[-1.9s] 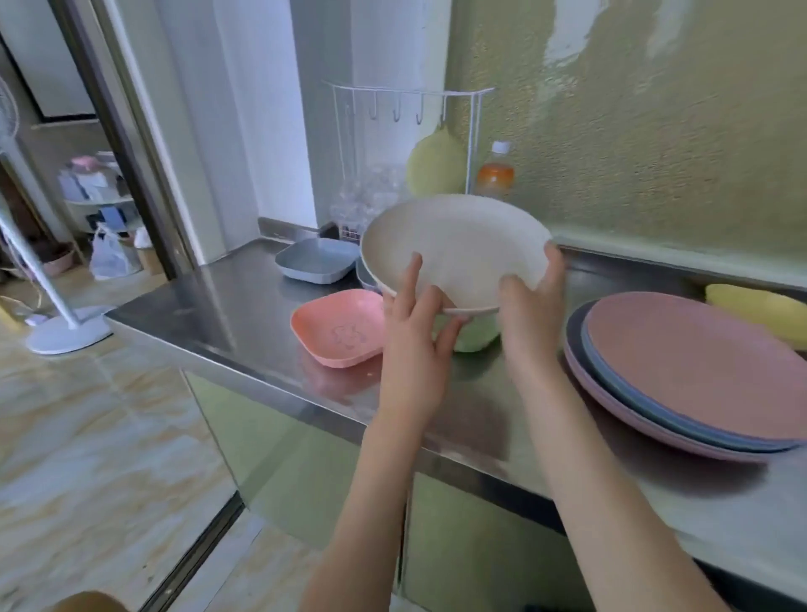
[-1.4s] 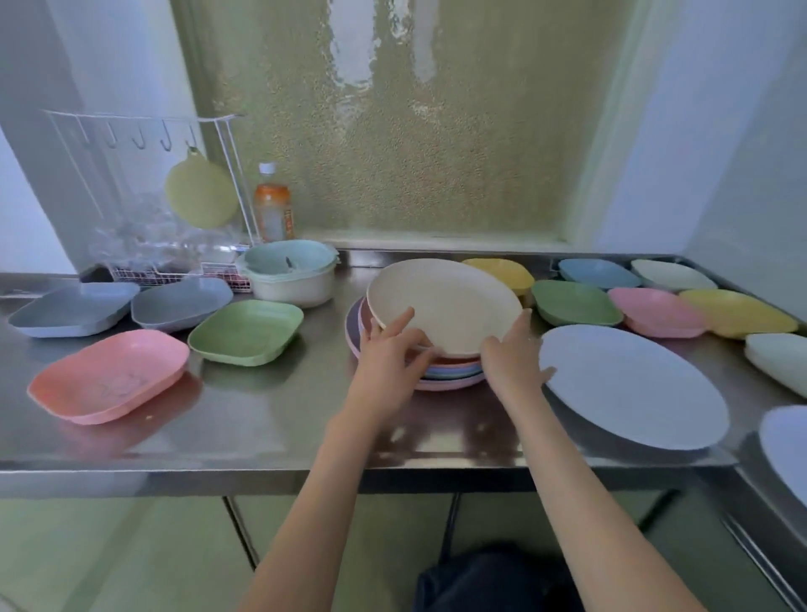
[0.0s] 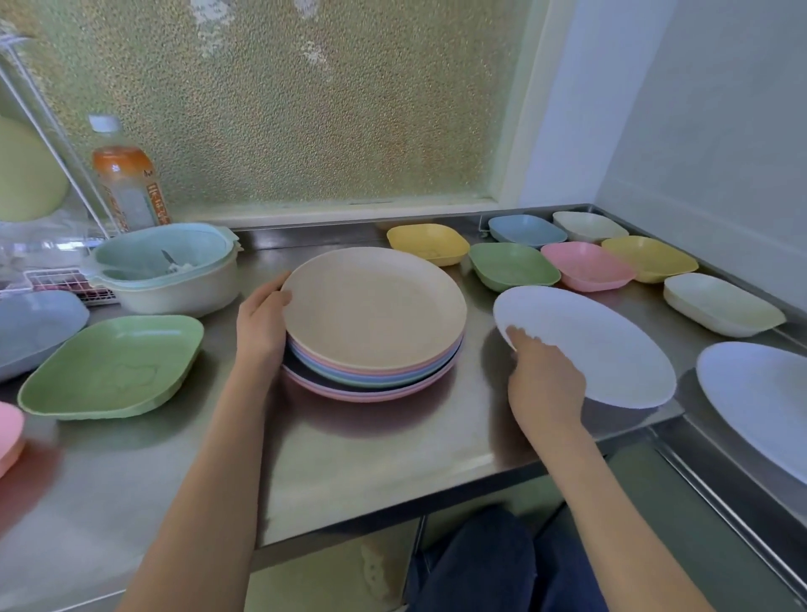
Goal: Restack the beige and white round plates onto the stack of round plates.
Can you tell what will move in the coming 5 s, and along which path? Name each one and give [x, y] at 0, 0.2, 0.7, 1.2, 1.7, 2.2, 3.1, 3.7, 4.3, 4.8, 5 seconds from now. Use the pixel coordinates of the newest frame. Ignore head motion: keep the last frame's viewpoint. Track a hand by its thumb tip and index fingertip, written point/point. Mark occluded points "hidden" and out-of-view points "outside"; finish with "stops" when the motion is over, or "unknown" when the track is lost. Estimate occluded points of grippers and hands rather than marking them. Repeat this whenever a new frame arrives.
beige round plate: [375, 307] [397, 312] [485, 346] hidden hidden hidden hidden hidden hidden hidden hidden
stack of colored round plates: [372, 368] [394, 374] [496, 381] [557, 381] [574, 385] [585, 388] [567, 380] [586, 388] [585, 389] [565, 382] [568, 383]
white round plate: [586, 343] [554, 300] [547, 303] [601, 317] [599, 322] [609, 325] hidden hidden hidden hidden hidden
white round plate: hidden hidden outside outside outside outside [652, 273] [638, 303] [635, 304] hidden hidden
white round plate: [763, 401] [763, 401] [763, 401] [763, 401] [763, 401] [763, 401] [763, 401] outside outside [632, 300] [636, 303]
left hand: [288, 302]/[298, 269] [310, 303]/[321, 272] [454, 290]/[464, 273] [508, 279]/[532, 278] [523, 293]/[518, 266] [536, 297]/[525, 268] [530, 285]/[533, 269] [532, 295]/[531, 268] [531, 295]/[531, 269] [522, 289]/[531, 273] [528, 283]/[533, 269]
right hand: [534, 353]/[519, 315] [526, 311]/[521, 272] [496, 338]/[487, 296] [559, 353]/[544, 328] outside outside [610, 378]/[586, 342] [750, 421]/[755, 392] [783, 412]/[761, 370] [618, 366]/[590, 336] [598, 360]/[593, 339]

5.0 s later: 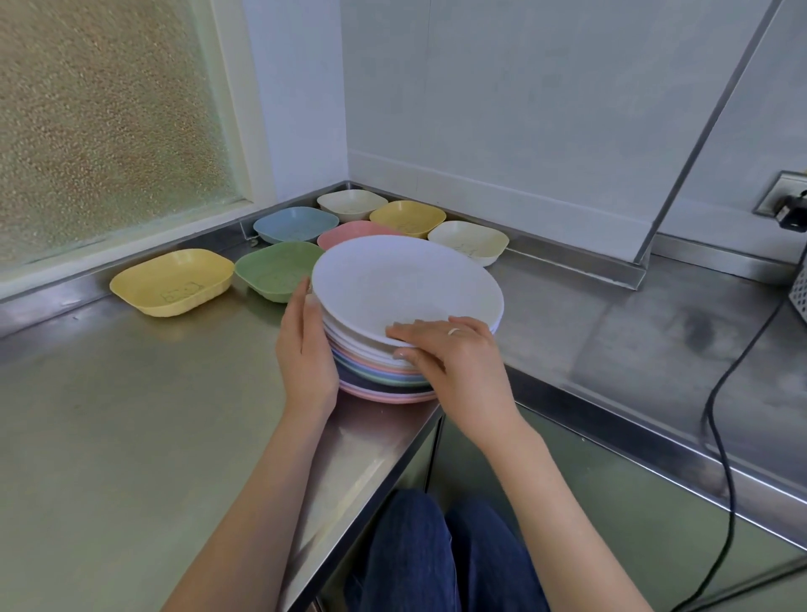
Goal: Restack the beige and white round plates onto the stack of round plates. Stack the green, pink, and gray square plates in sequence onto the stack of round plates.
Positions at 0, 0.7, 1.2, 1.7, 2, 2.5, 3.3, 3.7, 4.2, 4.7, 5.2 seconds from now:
stack of colored round plates: [388, 375] [400, 371] [256, 454] [110, 537] [101, 544] [101, 544] [101, 544] [101, 544] [101, 544] [101, 544] [102, 512]
white round plate: [407, 289] [405, 300] [223, 413] outside hidden hidden hidden hidden hidden hidden outside
green square plate: hidden hidden outside outside outside outside [28, 433] [32, 531] stops
pink square plate: hidden hidden hidden hidden hidden hidden outside outside [10, 421] [24, 429] [44, 417]
left hand: [310, 294]/[311, 274] [317, 307]/[307, 272] [73, 436]/[66, 384] outside outside unknown
right hand: [402, 346]/[391, 327] [474, 301]/[475, 275] [318, 341]/[326, 306] [183, 380]/[172, 347] [139, 421]/[157, 348] outside [162, 427]/[123, 450] [112, 428]/outside [137, 419]/[120, 423] [136, 450]/[135, 450] [185, 384]/[164, 347]

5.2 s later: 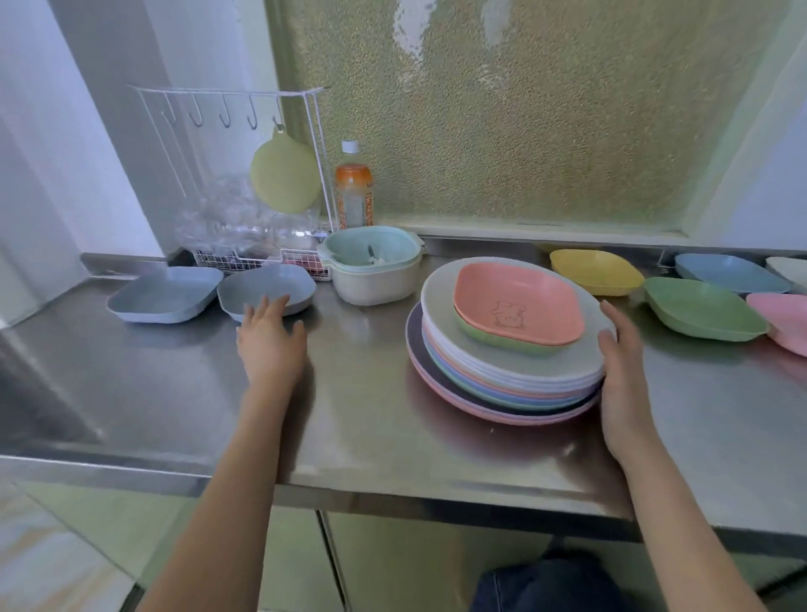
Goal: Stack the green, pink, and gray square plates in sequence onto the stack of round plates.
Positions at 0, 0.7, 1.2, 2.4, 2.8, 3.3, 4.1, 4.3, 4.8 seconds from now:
stack of colored round plates: [507, 368] [509, 369] [521, 375] [417, 369] [414, 368] [418, 372] [413, 370] [442, 368] [567, 363]
white round plate: [514, 360] [521, 360] [558, 365] [414, 360] [416, 361] [430, 364] [421, 360] [451, 358] [580, 354]
gray square plate: [266, 290] [319, 289] [523, 276] [416, 308] [416, 308] [416, 308] hidden hidden hidden
gray square plate: [166, 293] [166, 293] [166, 293] [169, 289] [191, 278] [421, 288] [410, 294] stops
left hand: [293, 325]/[283, 299] [329, 303]/[329, 298] [525, 309]/[534, 305] [210, 317]/[188, 294] [194, 310]/[201, 303] [361, 310]/[375, 308] [325, 307]/[353, 304] [360, 304]/[388, 304] [488, 295]/[501, 296]
right hand: [600, 332]/[599, 302] [602, 337]/[603, 307] [600, 338]/[603, 309] [489, 337]/[508, 299] [489, 337]/[507, 298] [486, 337]/[507, 299] [485, 335]/[508, 300] [523, 336]/[541, 302] [661, 342]/[668, 314]

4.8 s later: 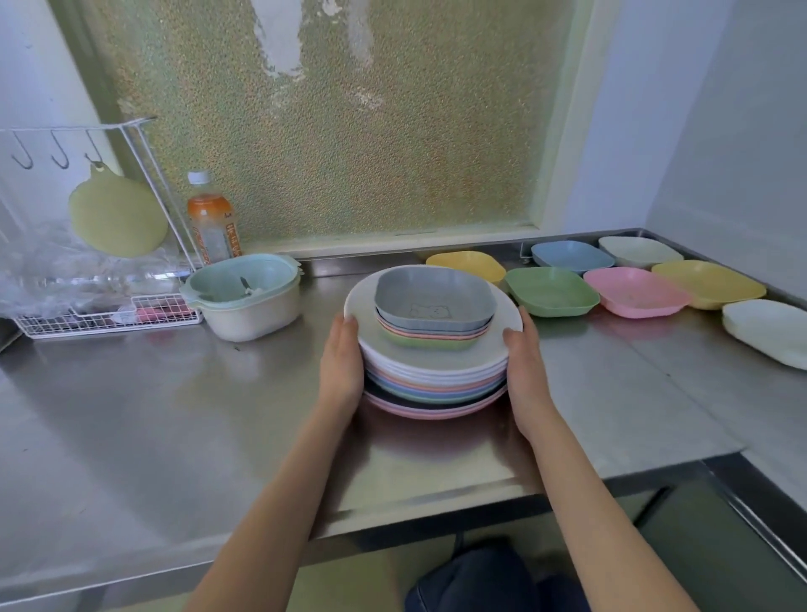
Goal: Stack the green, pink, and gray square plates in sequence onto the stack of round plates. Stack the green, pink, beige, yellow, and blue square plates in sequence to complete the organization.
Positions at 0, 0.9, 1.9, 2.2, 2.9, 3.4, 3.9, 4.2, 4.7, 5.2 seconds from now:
stack of colored round plates: [434, 366] [482, 363] stops
white round plate: [434, 357] [489, 344] stops
gray square plate: [435, 297] [497, 293] [505, 297] [505, 297] hidden hidden hidden hidden hidden hidden
green square plate: [551, 291] [551, 291] [561, 249] [526, 260] [499, 260] [499, 260] [499, 260] [499, 260] hidden hidden
pink square plate: [637, 291] [637, 291] [637, 291] [637, 291] [637, 291] [621, 290] [530, 258] [508, 287] [503, 300] [524, 311]
left hand: [349, 315]/[368, 312] [459, 268]/[454, 258] [455, 266]/[476, 256] [453, 267]/[473, 258] [457, 260]/[472, 253] [455, 266]/[471, 256] [454, 263]/[473, 256] [455, 260]/[475, 257] [457, 253]/[473, 260] [421, 264]/[435, 260]
right hand: [506, 331]/[512, 303] [537, 302]/[544, 263] [579, 269]/[570, 264] [523, 293]/[510, 278] [594, 251]/[577, 245] [600, 310]/[595, 302] [539, 288]/[529, 276] [526, 309]/[511, 297] [516, 310]/[506, 317] [573, 310]/[586, 286]

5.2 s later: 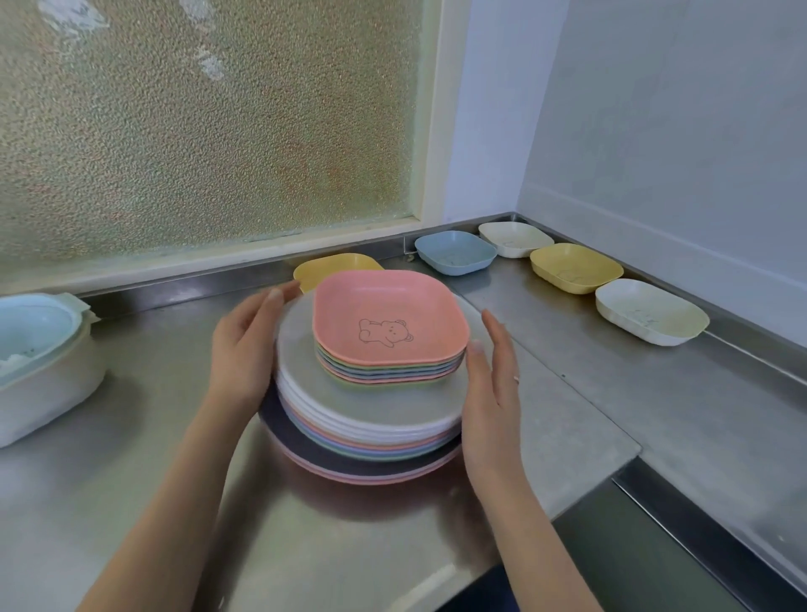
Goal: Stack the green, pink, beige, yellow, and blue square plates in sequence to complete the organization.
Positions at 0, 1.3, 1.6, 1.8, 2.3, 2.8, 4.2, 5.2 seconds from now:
stack of colored round plates: [368, 419] [439, 374] stops
white round plate: [381, 404] [454, 358] stops
beige square plate: [516, 237] [515, 234] [508, 240] [505, 248] [490, 250] [455, 264] [461, 286] [461, 286]
yellow square plate: [575, 268] [575, 268] [575, 268] [575, 268] [575, 268] [575, 268] [573, 306] [550, 234]
blue square plate: [455, 251] [466, 241] [460, 245] [448, 245] [407, 245] hidden [412, 238] [412, 238]
left hand: [277, 295]/[298, 284] [423, 250]/[436, 239] [417, 267]/[417, 266] unknown
right hand: [473, 340]/[483, 305] [522, 256]/[511, 240] [521, 267]/[510, 254] [522, 277]/[512, 275] [511, 276]/[501, 277] [529, 296]/[499, 296] [562, 344]/[527, 319] [552, 288]/[528, 255]

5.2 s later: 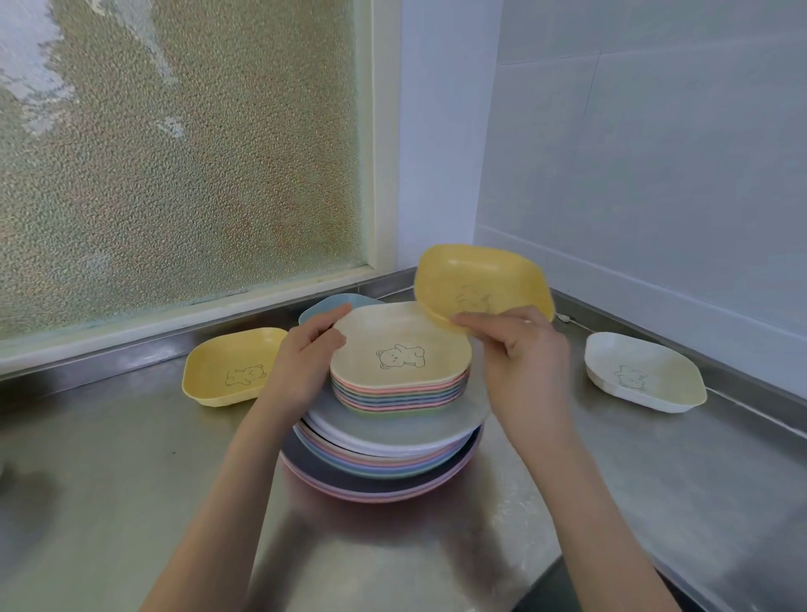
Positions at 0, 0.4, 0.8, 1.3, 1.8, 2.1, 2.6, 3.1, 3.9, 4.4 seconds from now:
stack of colored round plates: [386, 442] [386, 442] [386, 442] [380, 440] [379, 442] [379, 440] [379, 441] [378, 441] [343, 449] [343, 449]
white round plate: [396, 427] [396, 427] [396, 427] [381, 425] [381, 424] [383, 423] [383, 425] [383, 424] [337, 423] [337, 423]
yellow square plate: [483, 286] [400, 338] [388, 340] [388, 340] [388, 340] [388, 340] [388, 340] [388, 340] hidden hidden
beige square plate: [644, 372] [644, 372] [644, 372] [644, 372] [644, 372] [644, 372] [645, 371] [532, 319] [389, 331] [388, 334]
left hand: [338, 337]/[352, 304] [324, 308]/[357, 302] [294, 303]/[320, 306] [303, 324]/[325, 316] [297, 331]/[312, 324] [293, 334]/[324, 325] [306, 335]/[328, 327] [298, 332]/[317, 329] [317, 304]/[335, 288] [276, 359]/[269, 357]
right hand: [488, 343]/[459, 312] [418, 379]/[377, 366] [468, 317]/[475, 291] [470, 352]/[460, 339] [472, 356]/[460, 340] [499, 344]/[508, 333] [594, 395]/[596, 379] [523, 350]/[514, 324] [328, 360]/[323, 353] [481, 300]/[467, 295]

